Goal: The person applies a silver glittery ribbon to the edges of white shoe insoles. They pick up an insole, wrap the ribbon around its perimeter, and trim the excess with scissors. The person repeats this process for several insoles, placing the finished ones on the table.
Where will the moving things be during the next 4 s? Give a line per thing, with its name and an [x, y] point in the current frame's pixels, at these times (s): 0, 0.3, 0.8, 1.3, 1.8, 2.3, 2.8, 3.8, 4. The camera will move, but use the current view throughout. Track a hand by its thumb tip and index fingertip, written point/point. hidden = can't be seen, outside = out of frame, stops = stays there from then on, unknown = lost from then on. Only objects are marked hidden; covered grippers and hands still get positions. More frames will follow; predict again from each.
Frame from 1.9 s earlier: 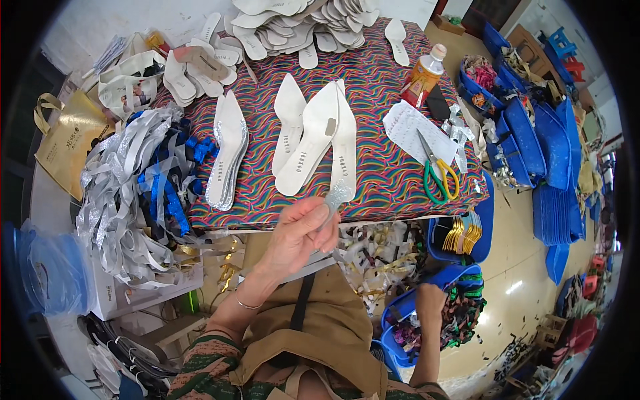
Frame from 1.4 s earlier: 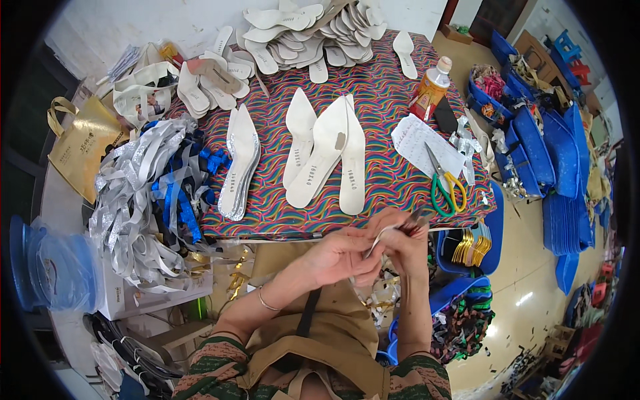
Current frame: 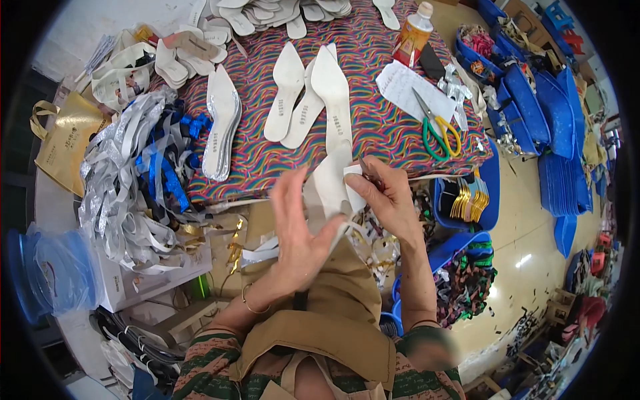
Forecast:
white pointed insole with a grey patch: [331, 208] [321, 215] [320, 251] [323, 252] [324, 252] [327, 247] [318, 249] [317, 263] [319, 263]
silver glitter ribbon: [353, 180] [343, 205] [333, 211] [330, 212] [333, 216] [351, 206] [337, 203] [329, 215] [331, 223]
small reddish thread snips: [370, 178] [361, 197] [351, 199] [347, 199] [348, 200] [368, 191] [352, 192] [338, 204] [341, 211]
left hand: [341, 222]/[313, 172] [331, 237]/[331, 225] [325, 243]/[332, 235] [321, 237]/[325, 232] [325, 247]/[323, 244] [283, 258]/[283, 254] [313, 253]/[315, 246] [326, 244]/[327, 247] [313, 236]/[316, 241]
right hand: [347, 182]/[351, 176] [340, 204]/[342, 202] [330, 209]/[328, 205] [326, 210]/[331, 212] [329, 211]/[332, 210] [347, 200]/[342, 187] [334, 201]/[329, 191] [328, 211]/[332, 205] [332, 213]/[336, 209]

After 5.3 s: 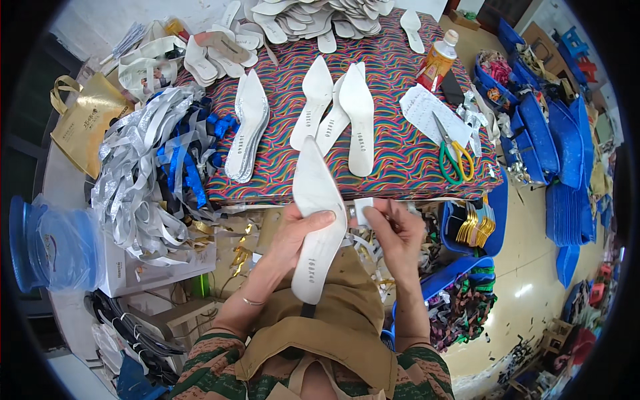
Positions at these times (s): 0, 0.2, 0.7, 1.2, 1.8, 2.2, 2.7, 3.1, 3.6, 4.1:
white pointed insole with a grey patch: [320, 220] [322, 220] [325, 217] [335, 219] [330, 193] [330, 170] [342, 182] [348, 196] [303, 157] [300, 170]
silver glitter ribbon: [362, 210] [359, 205] [359, 200] [363, 225] [353, 219] [358, 200] [366, 209] [366, 220] [351, 234] [360, 225]
small reddish thread snips: [391, 215] [387, 210] [382, 224] [395, 197] [367, 245] [371, 213] [400, 201] [392, 201] [371, 253] [374, 248]
left hand: [328, 214]/[338, 209] [333, 214]/[338, 206] [338, 208]/[342, 202] [346, 208]/[350, 200] [334, 169]/[350, 165] [345, 188]/[360, 184] [366, 214]/[375, 209] [366, 233]/[371, 230] [338, 172]/[341, 161] [338, 180]/[344, 178]
right hand: [371, 215]/[366, 208] [366, 207]/[361, 200] [363, 212]/[362, 202] [362, 195]/[364, 197] [349, 236]/[345, 228] [358, 209]/[355, 203] [369, 208]/[371, 202] [370, 198]/[377, 205] [352, 252]/[353, 235] [350, 241]/[353, 238]

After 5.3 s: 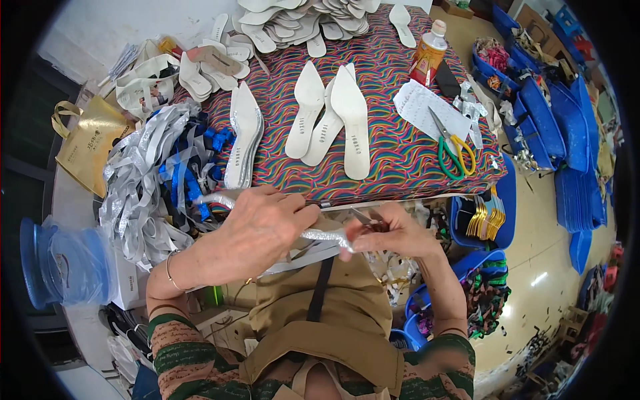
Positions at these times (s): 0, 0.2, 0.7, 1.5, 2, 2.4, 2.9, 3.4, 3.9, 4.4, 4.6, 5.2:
white pointed insole with a grey patch: [295, 229] [305, 237] [315, 243] [329, 237] [311, 197] [308, 186] [234, 182] [262, 185] [270, 191] [270, 191] [273, 194] [304, 207]
silver glitter ribbon: [335, 238] [355, 236] [372, 219] [343, 232] [367, 220] [362, 224] [400, 135] [342, 136] [345, 134] [333, 140] stops
small reddish thread snips: [368, 220] [385, 207] [430, 215] [366, 251] [388, 235] [384, 250] [546, 101] [344, 173] [321, 185] [338, 225] [338, 244] hidden
left hand: [288, 237]/[300, 222] [290, 241]/[306, 225] [333, 246]/[337, 238] [322, 191]/[349, 182] [328, 196]/[338, 187] [320, 179]/[327, 175] [219, 159]/[225, 159] [247, 163]/[252, 162] [260, 171]/[265, 168] [282, 183]/[287, 175] [288, 192]/[293, 182] [324, 215]/[325, 193]
right hand: [359, 249]/[347, 233] [372, 235]/[376, 228] [390, 229]/[400, 225] [347, 249]/[354, 248] [366, 241]/[361, 214] [367, 246]/[365, 236] [528, 104]/[526, 111] [350, 165]/[342, 172] [331, 187]/[323, 194] [343, 220]/[339, 205] [343, 228]/[341, 219] [345, 214]/[348, 221]

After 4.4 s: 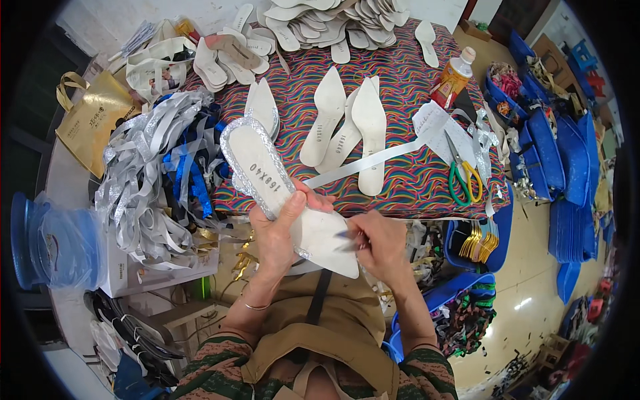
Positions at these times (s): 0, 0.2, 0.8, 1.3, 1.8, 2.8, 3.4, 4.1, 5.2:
white pointed insole with a grey patch: [288, 202] [292, 206] [318, 219] [343, 250] [334, 243] [325, 259] [259, 132] stops
white pointed insole: [372, 134] [372, 134] [372, 134] [372, 134] [372, 134] [372, 134] [372, 134] [372, 128] [328, 215]
silver glitter ribbon: [368, 162] [368, 162] [368, 162] [368, 162] [368, 162] [368, 162] [365, 162] [392, 166] [397, 187]
small reddish thread snips: [350, 241] [349, 260] hidden hidden [370, 213] [385, 191] [320, 184] [342, 189] [393, 228]
left hand: [302, 195]/[308, 187] [308, 205]/[314, 196] [338, 231]/[341, 208] [349, 269]/[357, 260] [348, 244]/[350, 246] [331, 217]/[340, 226] [249, 146]/[242, 131] [369, 126]/[351, 106] [344, 208]/[343, 188]
right hand: [355, 236]/[354, 222] [354, 245]/[354, 236] [358, 231]/[359, 238] [361, 200]/[375, 208] [345, 222]/[350, 224] [368, 191]/[369, 207] [330, 189]/[327, 177] [353, 197]/[355, 185] [369, 225]/[369, 213]

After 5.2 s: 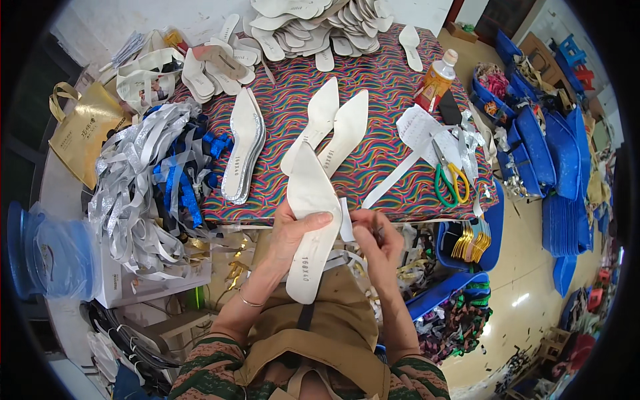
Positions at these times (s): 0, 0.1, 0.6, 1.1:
silver glitter ribbon: [378, 192] [374, 196] [368, 201] [370, 201]
left hand: [329, 214]/[327, 195] [328, 222]/[326, 202] [321, 225]/[324, 214] [325, 225]/[328, 215]

